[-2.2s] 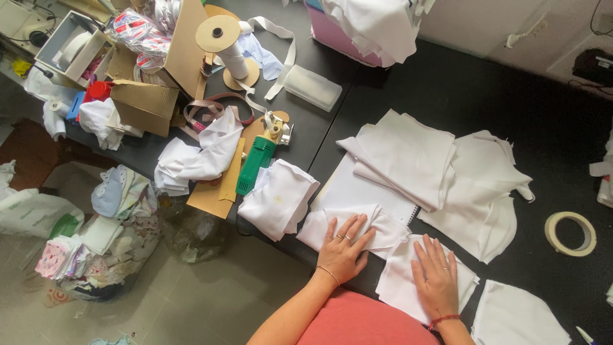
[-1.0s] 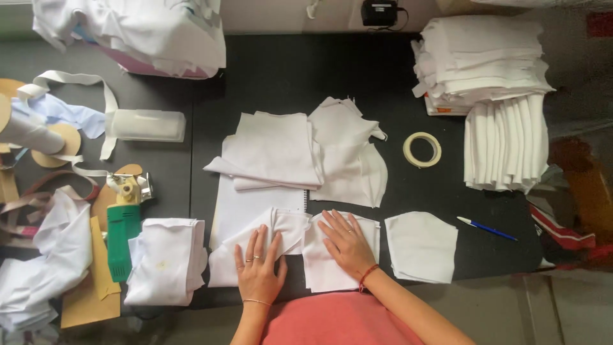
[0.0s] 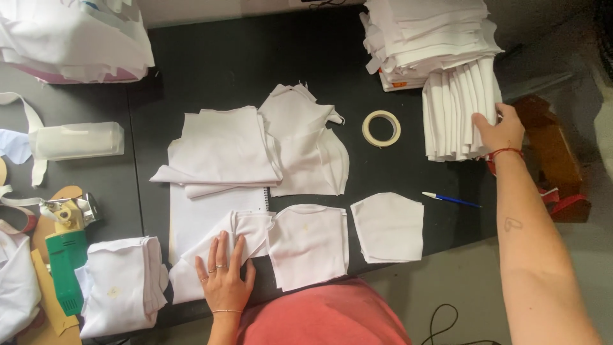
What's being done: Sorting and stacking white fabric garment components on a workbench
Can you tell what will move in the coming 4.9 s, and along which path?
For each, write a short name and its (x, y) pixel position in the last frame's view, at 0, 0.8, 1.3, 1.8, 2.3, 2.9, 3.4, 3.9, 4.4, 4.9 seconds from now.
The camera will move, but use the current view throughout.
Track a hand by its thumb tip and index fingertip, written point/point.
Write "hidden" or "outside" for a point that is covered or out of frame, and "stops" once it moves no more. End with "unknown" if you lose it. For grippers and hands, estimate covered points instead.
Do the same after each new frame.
right hand: (477, 115)/(497, 105) (478, 120)/(493, 107) (456, 126)/(488, 111) (445, 133)/(493, 106) stops

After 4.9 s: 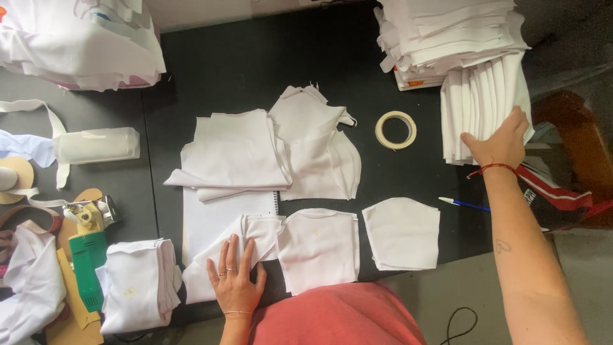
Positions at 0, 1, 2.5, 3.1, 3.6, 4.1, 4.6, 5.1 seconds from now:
thick stack of plain white fabric panels: (452, 34) (452, 34) (452, 34) (452, 34) (452, 34) (450, 10) outside (443, 3)
left hand: (256, 261)/(251, 241) (253, 267)/(246, 244) (254, 269)/(246, 247) (258, 263)/(252, 243) (261, 256)/(256, 235) (261, 252)/(254, 233) (261, 251)/(254, 230) (396, 159)/(408, 155)
right hand: (462, 136)/(518, 109) (468, 131)/(486, 127) (464, 137)/(504, 119) (475, 137)/(524, 108) (470, 103)/(528, 55) (457, 49)/outside (469, 4)/outside (443, 42)/outside

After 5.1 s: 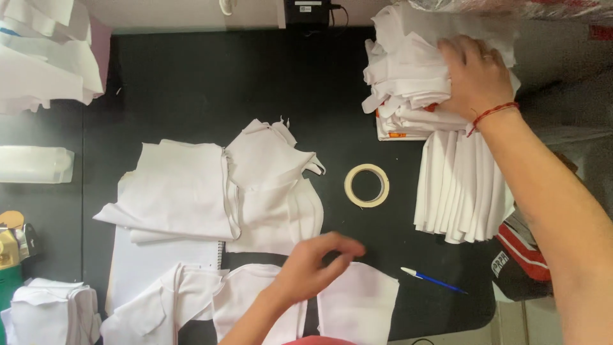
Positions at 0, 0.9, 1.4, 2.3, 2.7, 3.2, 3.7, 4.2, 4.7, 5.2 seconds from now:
thick stack of plain white fabric panels: (436, 62) (425, 75) (351, 142) (287, 116) stops
folded white fabric pieces with bear prints: (417, 125) (417, 125) (417, 125) (434, 80) (455, 75) (466, 69) (484, 65) (447, 71) (434, 66) (403, 72)
left hand: (346, 256)/(360, 254) (425, 79)/(427, 75) (339, 145)/(351, 138) (389, 142)/(394, 134) (405, 110)/(402, 99) (407, 88)/(393, 69) (472, 113)/(477, 69) (420, 121)/(422, 93) (402, 126)/(389, 93) (402, 152)/(402, 123)
right hand: (429, 108)/(444, 46) (448, 92)/(463, 43) (386, 153)/(371, 101) (440, 85)/(449, 81) (487, 83)/(494, 81) (492, 82)/(498, 84) (466, 75)/(482, 65) (433, 84)/(462, 88) (435, 88)/(450, 93) (389, 102)/(420, 78)

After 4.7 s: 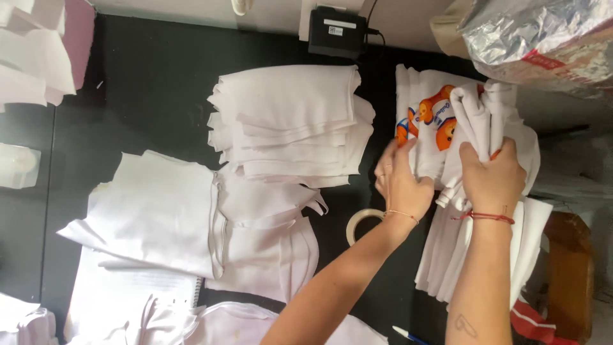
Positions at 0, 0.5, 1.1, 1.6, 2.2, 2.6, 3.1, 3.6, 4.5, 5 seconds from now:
folded white fabric pieces with bear prints: (477, 129) (440, 135) (404, 320) (404, 320) hidden hidden hidden hidden hidden hidden
small stack of white sleeve pieces: (356, 333) (356, 333) (356, 333) (341, 332) stops
left hand: (423, 183)/(414, 140) (417, 207)/(421, 171) (307, 344)/(301, 320) outside (304, 331)/(301, 325) outside (304, 332)/(300, 324) (302, 342)/(300, 342) (306, 337)/(298, 325) (306, 337)/(298, 330)
right hand: (469, 146)/(484, 152) (413, 154)/(453, 129) outside outside/(334, 344) outside outside outside stops

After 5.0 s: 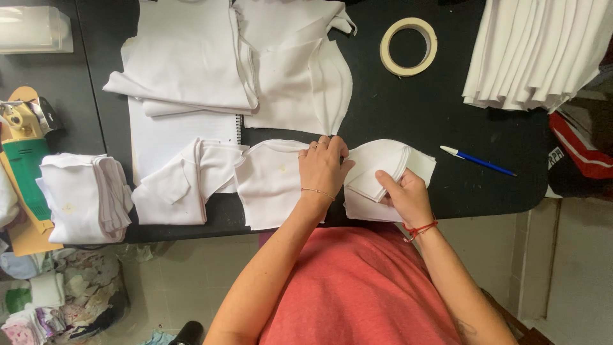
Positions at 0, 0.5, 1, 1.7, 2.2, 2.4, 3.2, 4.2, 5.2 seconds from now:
small stack of white sleeve pieces: (388, 180) (388, 180) (387, 180) (387, 180) (387, 180) (387, 179) (423, 185) (384, 186) (386, 182)
left hand: (350, 166)/(342, 155) (349, 164)/(344, 156) (348, 164)/(338, 162) (371, 192)/(369, 192) (347, 168)/(343, 159) (350, 171)/(346, 155) (359, 171)/(373, 171) (399, 256)/(395, 161) (348, 160)/(356, 156)
right hand: (378, 173)/(381, 172) (377, 172)/(381, 173) (377, 172)/(381, 173) (386, 167)/(384, 175) (381, 176)/(385, 178) (381, 175)/(385, 178) (449, 206)/(436, 161) (409, 199)/(409, 170) (376, 177)/(369, 178)

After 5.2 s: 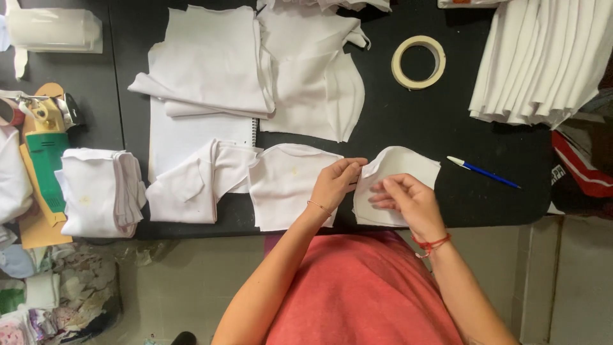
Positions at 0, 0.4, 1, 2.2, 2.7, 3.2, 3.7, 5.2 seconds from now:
left hand: (357, 165)/(364, 162) (367, 172)/(371, 163) (351, 170)/(349, 158) (353, 166)/(348, 161) (381, 197)/(374, 192) (353, 170)/(349, 164) (368, 176)/(365, 171) (371, 191)/(376, 167)
right hand: (385, 181)/(378, 182) (378, 170)/(378, 176) (385, 180)/(390, 176) (391, 179)/(396, 160) (382, 177)/(391, 178) (388, 185)/(383, 180) (385, 178)/(383, 174) (402, 176)/(404, 175)

